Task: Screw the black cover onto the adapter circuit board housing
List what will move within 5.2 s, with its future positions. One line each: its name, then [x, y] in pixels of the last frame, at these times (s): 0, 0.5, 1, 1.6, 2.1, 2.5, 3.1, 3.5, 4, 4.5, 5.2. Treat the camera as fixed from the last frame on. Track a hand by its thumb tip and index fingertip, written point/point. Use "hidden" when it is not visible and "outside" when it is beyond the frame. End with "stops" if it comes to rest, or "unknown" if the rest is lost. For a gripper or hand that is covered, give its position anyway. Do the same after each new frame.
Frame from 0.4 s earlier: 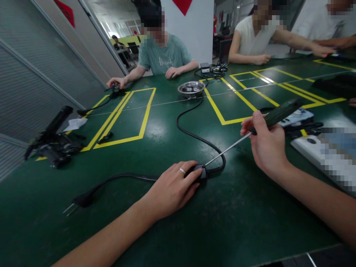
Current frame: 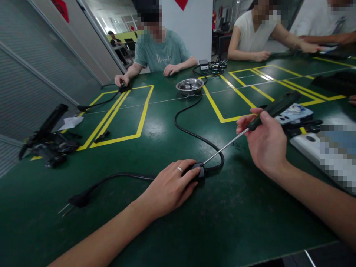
green-handled screwdriver: [261, 119] [257, 119] [259, 119] [259, 118] [260, 118] [267, 122] [263, 120] [265, 121] [260, 116] [280, 111] [297, 114]
black adapter cover: [200, 168] [201, 170] [201, 170] [201, 170] [201, 170] [201, 170] [201, 170] [201, 169] [201, 170] [201, 171] [190, 171]
black adapter housing base: [201, 176] [202, 178] [202, 178] [201, 178] [202, 178] [201, 178] [201, 177] [201, 177] [201, 178] [201, 178] [191, 179]
left hand: [194, 183]/[201, 170] [194, 183]/[201, 170] [194, 183]/[201, 169] [194, 184]/[200, 169] [194, 183]/[199, 168] [194, 183]/[200, 168] [194, 183]/[200, 168] [194, 183]/[201, 168] [194, 184]/[201, 168] [194, 183]/[201, 168] [180, 186]/[184, 169]
right hand: [264, 112]/[253, 112] [259, 110]/[252, 117] [271, 109]/[253, 112] [273, 109]/[258, 111] [275, 107]/[259, 111] [265, 105]/[253, 107] [276, 106]/[260, 108] [266, 109]/[260, 111] [253, 110]/[256, 116] [278, 100]/[275, 107] [291, 102]/[293, 100]

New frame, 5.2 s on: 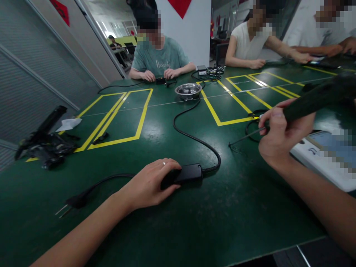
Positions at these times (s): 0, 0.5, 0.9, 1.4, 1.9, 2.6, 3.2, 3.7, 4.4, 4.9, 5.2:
green-handled screwdriver: [284, 117] [247, 128] [244, 127] [245, 126] [238, 131] [235, 133] [238, 132] [233, 132] [238, 136] [235, 132] [237, 135]
black adapter cover: [188, 171] [191, 167] stops
black adapter housing base: [189, 179] [192, 174] [193, 174] [194, 177] [194, 174] stops
circuit board with black power cord: [189, 175] [192, 170] stops
small black screw: [230, 147] [190, 162] [192, 159] [192, 157] [181, 169] [183, 171] [182, 171] [182, 172] hidden hidden hidden
left hand: [178, 186]/[182, 170] [177, 174]/[181, 166] [181, 181]/[185, 167] [182, 183]/[185, 169] [181, 181]/[183, 166] [180, 175]/[182, 174] [183, 179]/[186, 166] stops
right hand: [278, 107]/[280, 106] [252, 117]/[247, 122] [243, 119]/[239, 124] [249, 117]/[245, 121] [243, 121]/[237, 126] [239, 124]/[234, 128] [236, 131]/[237, 125] [238, 128]/[231, 124] [241, 125]/[234, 125] [252, 123]/[238, 113] [245, 123]/[237, 119]

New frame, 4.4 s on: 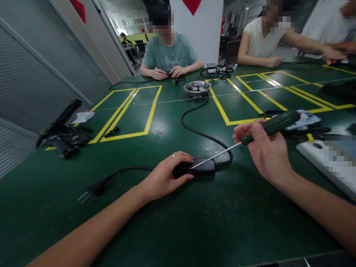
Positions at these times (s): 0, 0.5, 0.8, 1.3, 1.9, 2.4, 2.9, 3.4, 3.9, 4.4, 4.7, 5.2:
green-handled screwdriver: [255, 135] [251, 131] [253, 134] [249, 126] [251, 130] [244, 130] [249, 150] [251, 154] [258, 153] [260, 152] [266, 146] [266, 146]
black adapter cover: [201, 165] [202, 164] [202, 164] [202, 164] [202, 164] [202, 163] [205, 164] [129, 131] [124, 137] [126, 135] [130, 130] [197, 167]
black adapter housing base: [202, 172] [202, 172] [202, 172] [202, 171] [202, 172] [202, 171] [205, 172] [131, 137] [127, 143] stops
circuit board with black power cord: [201, 168] [202, 167] [203, 167] [202, 166] [203, 167] [202, 166] [204, 167] [128, 133] [124, 139] [127, 137] stops
left hand: [192, 177]/[194, 163] [191, 176]/[194, 163] [191, 176]/[194, 163] [191, 176]/[194, 163] [191, 176]/[194, 163] [191, 177]/[194, 163] [201, 179]/[206, 160] [135, 140]/[134, 129] [129, 142]/[124, 135] [130, 140]/[125, 132] [135, 138]/[128, 127] [196, 182]/[196, 162]
right hand: [256, 124]/[248, 124] [269, 122]/[254, 111] [261, 122]/[253, 117] [250, 127]/[249, 119] [247, 127]/[248, 121] [240, 127]/[244, 124] [237, 136]/[240, 138] [238, 139]/[240, 135] [247, 138]/[249, 139] [248, 137]/[250, 139] [241, 131]/[247, 128] [205, 181]/[198, 160]

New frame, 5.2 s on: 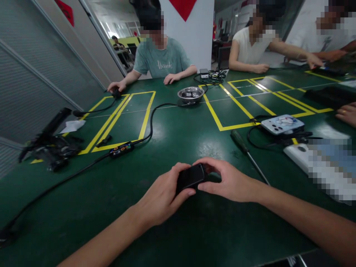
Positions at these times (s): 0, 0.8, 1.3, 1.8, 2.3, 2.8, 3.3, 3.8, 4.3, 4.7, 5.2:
black adapter cover: [191, 177] [231, 134] [249, 131] [214, 138] [223, 139] stops
black adapter housing base: [122, 153] [122, 153] [122, 153] [122, 153] [116, 154] [179, 153] [201, 179] [195, 198] [195, 198] [195, 198] [192, 192]
circuit board with black power cord: [121, 149] [120, 149] [117, 145] [103, 141] [100, 139] [124, 143] [152, 152] [177, 170] [191, 186] stops
left hand: [192, 190]/[191, 170] [122, 155]/[119, 147] [121, 147]/[114, 144] [110, 141]/[102, 138] [102, 141]/[97, 135] [128, 144]/[126, 140] [155, 156]/[153, 148] [177, 176]/[177, 162] [192, 211]/[192, 175] [191, 201]/[192, 175] [188, 195]/[192, 175]
right hand: [199, 190]/[193, 169] [239, 127]/[229, 121] [257, 120]/[240, 119] [214, 140]/[212, 131] [126, 157]/[120, 152] [184, 154]/[186, 157] [206, 189]/[206, 186] [204, 199]/[199, 176] [206, 182]/[199, 173] [206, 183]/[200, 178] [209, 181]/[201, 176]

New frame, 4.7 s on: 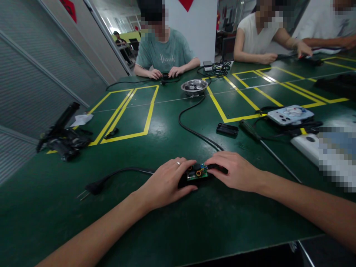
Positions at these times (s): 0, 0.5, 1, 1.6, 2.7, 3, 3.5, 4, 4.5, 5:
black adapter cover: [228, 130] [228, 130] [228, 130] [228, 130] [228, 130] [226, 129] [225, 132] [228, 127] [217, 141] [197, 161]
left hand: [196, 188]/[197, 164] [193, 182]/[196, 164] [194, 182]/[197, 165] [194, 182]/[196, 166] [179, 177]/[180, 175] stops
right hand: [211, 171]/[205, 166] [213, 169]/[206, 165] [212, 169]/[205, 164] [216, 169]/[212, 169] [216, 163]/[214, 165] [226, 140]/[224, 132] [228, 138]/[227, 134] [231, 132]/[230, 124] [221, 145]/[218, 133] [202, 172]/[200, 154]

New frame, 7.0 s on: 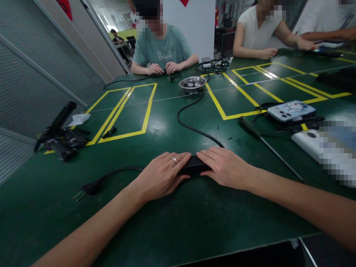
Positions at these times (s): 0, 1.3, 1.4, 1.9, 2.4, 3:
green-handled screwdriver: hidden [262, 123] [265, 123] [274, 108] [278, 101] [269, 110]
black adapter cover: [194, 162] [199, 164] [199, 164] [200, 163] [201, 162] [202, 162]
black adapter housing base: [194, 172] [199, 172] [200, 172] [200, 171] [201, 171] [203, 170]
small black screw: [219, 127] [219, 127] [219, 127] [219, 127] [219, 128] [210, 154]
left hand: [188, 176]/[192, 156] [189, 176]/[201, 160] [189, 176]/[201, 161] [188, 175]/[201, 163] [189, 177]/[202, 165] [197, 180]/[206, 167]
right hand: [202, 172]/[197, 155] [249, 109]/[255, 107] [257, 99]/[256, 102] [289, 84]/[271, 100] [262, 96]/[266, 97] [264, 98]/[262, 107]

